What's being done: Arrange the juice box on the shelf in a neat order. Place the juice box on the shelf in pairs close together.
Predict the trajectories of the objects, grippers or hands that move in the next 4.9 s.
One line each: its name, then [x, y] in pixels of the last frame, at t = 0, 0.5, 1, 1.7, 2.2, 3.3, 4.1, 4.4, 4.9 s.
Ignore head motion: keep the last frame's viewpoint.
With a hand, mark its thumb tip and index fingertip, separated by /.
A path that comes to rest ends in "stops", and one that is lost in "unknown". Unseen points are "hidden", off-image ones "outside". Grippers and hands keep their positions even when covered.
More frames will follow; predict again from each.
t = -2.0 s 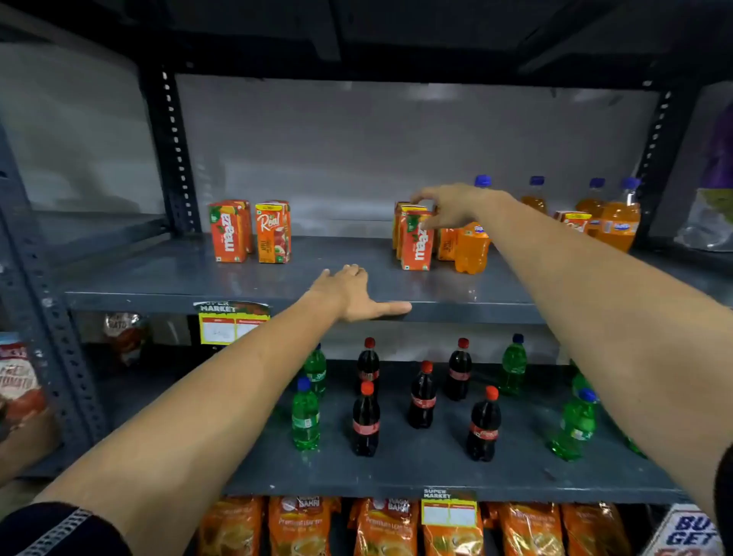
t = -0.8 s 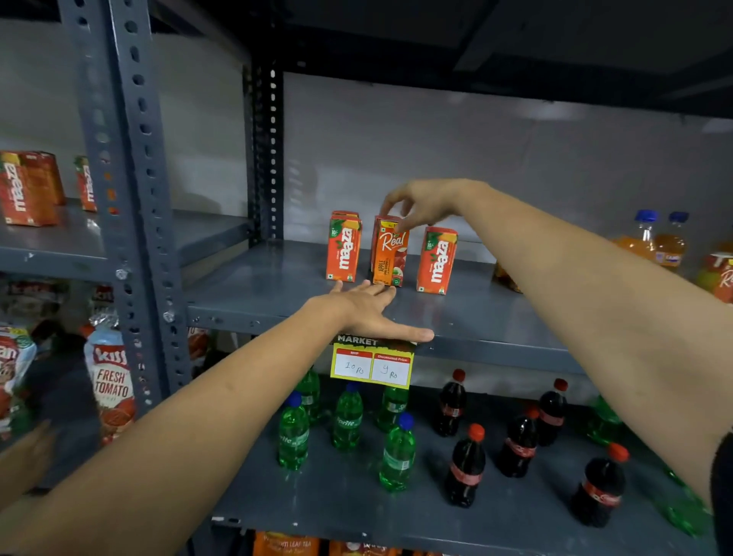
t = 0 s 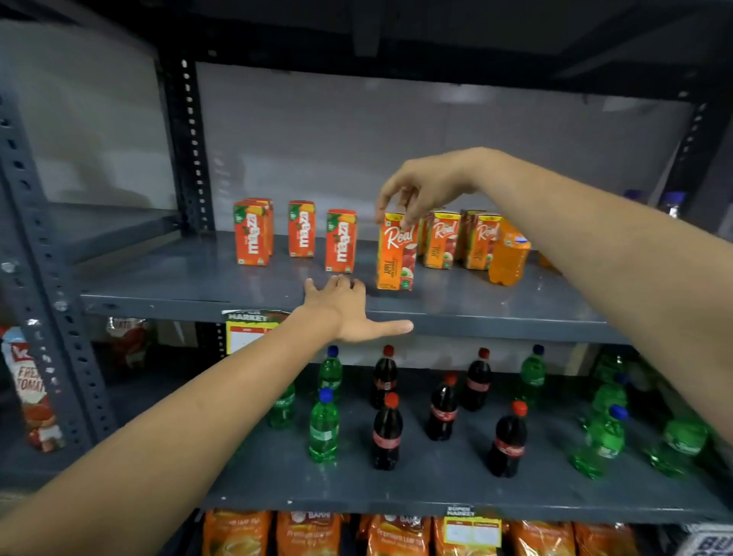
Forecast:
red Maaza juice box: [340, 241] [340, 241] [340, 241] [340, 241] [340, 241] [340, 241] [340, 241] [340, 241] [326, 238]
orange Real juice box: [396, 252] [448, 249] stops
orange Fanta bottle: [510, 250] [510, 250] [515, 241] [573, 240] [568, 235] stops
orange Real juice box: [609, 245] [609, 245] [609, 245] [609, 245] [608, 254] [504, 251] [498, 254] stops
left hand: [409, 325]/[357, 285] [490, 325]/[426, 278] [556, 325]/[475, 271] [637, 329]/[545, 285] [639, 329]/[548, 286] [532, 325]/[478, 284] [331, 283]/[317, 286] [250, 212]/[255, 193] [252, 217]/[269, 206]
right hand: [400, 227]/[378, 222] [457, 232]/[434, 225] [529, 207]/[517, 207] [584, 200]/[573, 198] [616, 240]/[584, 219] [511, 234]/[495, 217] [409, 208]/[411, 196] [344, 212]/[331, 193] [325, 216]/[310, 209]

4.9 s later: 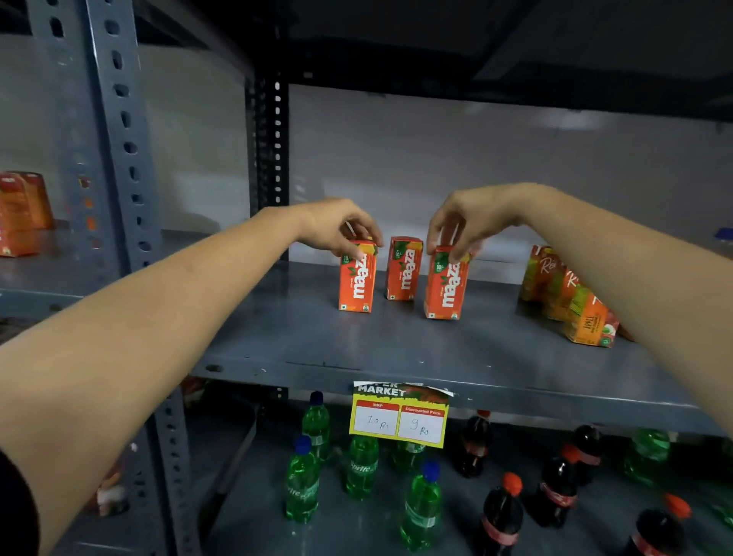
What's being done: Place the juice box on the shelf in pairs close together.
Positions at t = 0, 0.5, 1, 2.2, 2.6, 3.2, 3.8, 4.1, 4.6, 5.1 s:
red Maaza juice box: [446, 284] [412, 280] [412, 278] [402, 279] stops
orange Real juice box: [592, 318] [592, 318] [592, 318] [592, 318] [592, 318] [600, 306] [596, 302] stops
left hand: [361, 257]/[380, 245] [363, 258]/[382, 243] [360, 284]/[353, 261] [366, 275]/[341, 241] [541, 288]/[529, 256] [613, 298]/[609, 264] [608, 304]/[581, 268] [604, 304]/[582, 275] [600, 307]/[574, 277] [600, 324]/[561, 288]
right hand: [449, 259]/[429, 250] [415, 257]/[399, 241] [403, 292]/[409, 269] [454, 320]/[452, 293] [615, 302]/[608, 288] [671, 297]/[656, 267] [663, 319]/[653, 289] [654, 318]/[658, 297] [650, 318]/[653, 295] [665, 331]/[656, 308]

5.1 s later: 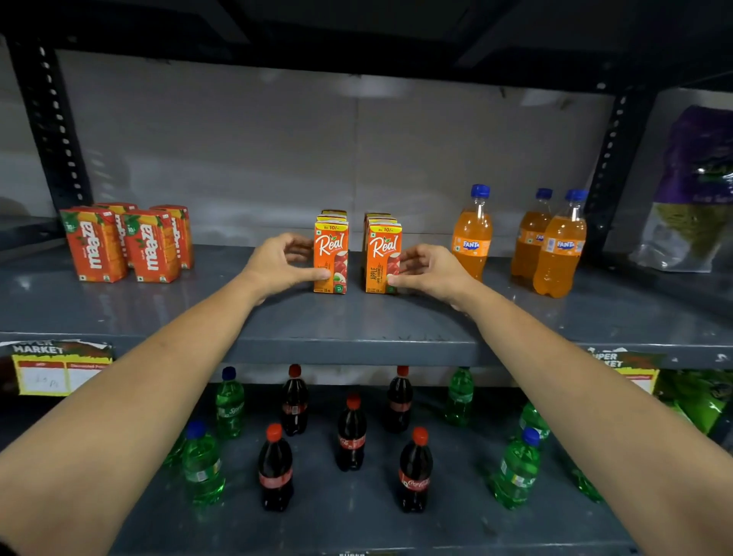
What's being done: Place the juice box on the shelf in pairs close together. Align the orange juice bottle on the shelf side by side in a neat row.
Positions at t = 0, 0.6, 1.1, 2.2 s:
orange Fanta bottle: [471, 238] [471, 238] [474, 243] [490, 243]
left hand: [329, 276]/[312, 246] [423, 287]/[411, 256] [496, 259]/[460, 226] [502, 258]/[480, 234]
right hand: [386, 279]/[395, 259] [535, 280]/[544, 276] [566, 256]/[555, 239] [560, 253]/[559, 233]

